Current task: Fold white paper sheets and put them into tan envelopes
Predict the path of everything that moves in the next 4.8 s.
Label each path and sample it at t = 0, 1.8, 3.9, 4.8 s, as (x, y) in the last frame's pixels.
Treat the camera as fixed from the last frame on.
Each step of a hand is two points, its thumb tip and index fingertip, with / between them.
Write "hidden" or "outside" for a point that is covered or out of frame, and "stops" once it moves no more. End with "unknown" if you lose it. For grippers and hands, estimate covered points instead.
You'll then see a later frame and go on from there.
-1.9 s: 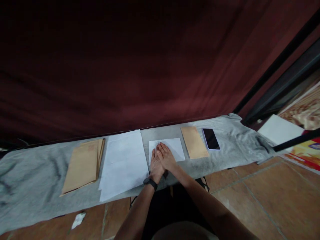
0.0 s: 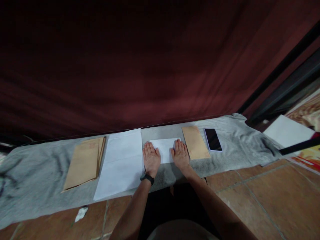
stack of tan envelopes: (85, 162) (85, 162) hidden (98, 164)
pile of white paper sheets: (121, 163) (126, 158) (128, 160) (128, 160)
left hand: (156, 150)/(150, 143) (129, 142)/(132, 140) unknown
right hand: (172, 150)/(176, 141) (173, 157)/(173, 148) (135, 178)/(133, 169) (139, 179)/(136, 169)

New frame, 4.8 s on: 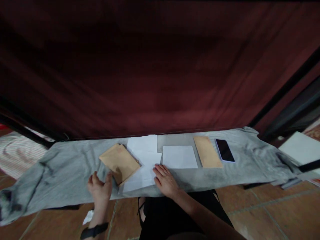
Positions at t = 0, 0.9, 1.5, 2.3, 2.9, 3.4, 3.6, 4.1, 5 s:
left hand: (112, 173)/(106, 166) (176, 173)/(171, 163) (176, 171)/(172, 161) (177, 158)/(177, 149) (172, 158)/(167, 150) (177, 156)/(177, 148) (177, 154)/(175, 147) (174, 155)/(169, 147) (177, 171)/(176, 160)
right hand: (154, 180)/(152, 171) (190, 172)/(191, 161) (188, 171)/(190, 161) (180, 157)/(180, 151) (187, 156)/(191, 149) (178, 153)/(177, 148) (180, 153)/(180, 147) (184, 153)/(190, 146) (180, 169)/(180, 159)

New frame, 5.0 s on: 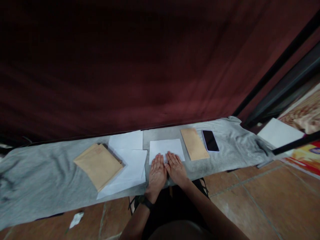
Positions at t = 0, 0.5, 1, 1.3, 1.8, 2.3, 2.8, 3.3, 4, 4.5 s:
left hand: (163, 167)/(163, 156) (162, 169)/(154, 159) (166, 174)/(167, 162) (166, 174)/(163, 163) (165, 173)/(156, 162) (169, 171)/(165, 159) (165, 170)/(159, 159) (170, 161)/(167, 151) (164, 161)/(163, 150) (164, 160)/(163, 150)
right hand: (166, 165)/(166, 155) (174, 164)/(179, 154) (171, 171)/(170, 160) (172, 171)/(172, 161) (178, 170)/(181, 158) (170, 167)/(169, 158) (176, 166)/(179, 155) (176, 165)/(180, 155) (165, 154)/(164, 148) (169, 152)/(170, 144)

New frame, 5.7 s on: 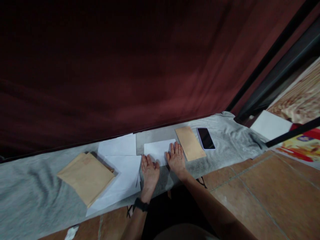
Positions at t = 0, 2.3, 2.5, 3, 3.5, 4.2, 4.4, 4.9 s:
right hand: (167, 154)/(172, 144) (170, 172)/(167, 163) (170, 172)/(166, 162) (174, 172)/(176, 160) (166, 163)/(164, 155) (169, 160)/(172, 149) (170, 160)/(171, 149) (164, 156)/(164, 148)

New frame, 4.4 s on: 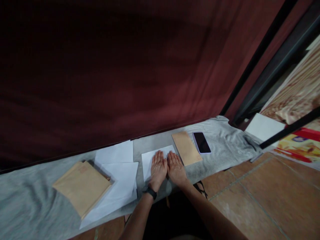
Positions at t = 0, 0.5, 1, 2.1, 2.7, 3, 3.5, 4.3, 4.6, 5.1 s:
left hand: (163, 162)/(163, 153) (155, 163)/(153, 153) (154, 162)/(151, 153) (158, 181)/(156, 169) (157, 186)/(150, 174) (170, 173)/(165, 162) (163, 161)/(159, 153) (162, 186)/(164, 172) (160, 185)/(157, 172) (160, 187)/(152, 173)
right hand: (168, 165)/(168, 155) (161, 162)/(161, 154) (163, 156)/(167, 148) (163, 174)/(160, 164) (174, 181)/(176, 168) (174, 181)/(176, 168) (175, 180)/(176, 168) (165, 183)/(163, 172) (170, 181)/(170, 168) (176, 181)/(177, 168)

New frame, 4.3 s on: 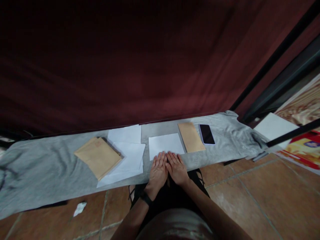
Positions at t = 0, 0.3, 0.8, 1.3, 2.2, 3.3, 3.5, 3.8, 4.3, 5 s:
folded white paper sheet: (166, 145) (166, 145) (166, 145) (166, 145) (166, 145) (165, 145) (164, 145) (165, 139) (165, 150) (165, 152)
left hand: (165, 166)/(168, 155) (164, 165)/(161, 154) (163, 166)/(157, 154) (171, 166)/(169, 155) (165, 149)/(165, 141) (160, 159)/(153, 149) (160, 159)/(153, 150) (158, 160)/(154, 149) (150, 162)/(150, 153) (173, 151)/(175, 145)
right hand: (168, 164)/(167, 155) (172, 163)/(174, 152) (178, 164)/(180, 153) (171, 161)/(170, 152) (168, 149)/(167, 143) (176, 143)/(179, 139) (177, 143)/(177, 144) (180, 137)/(176, 137) (175, 158)/(167, 155) (177, 169)/(169, 160)

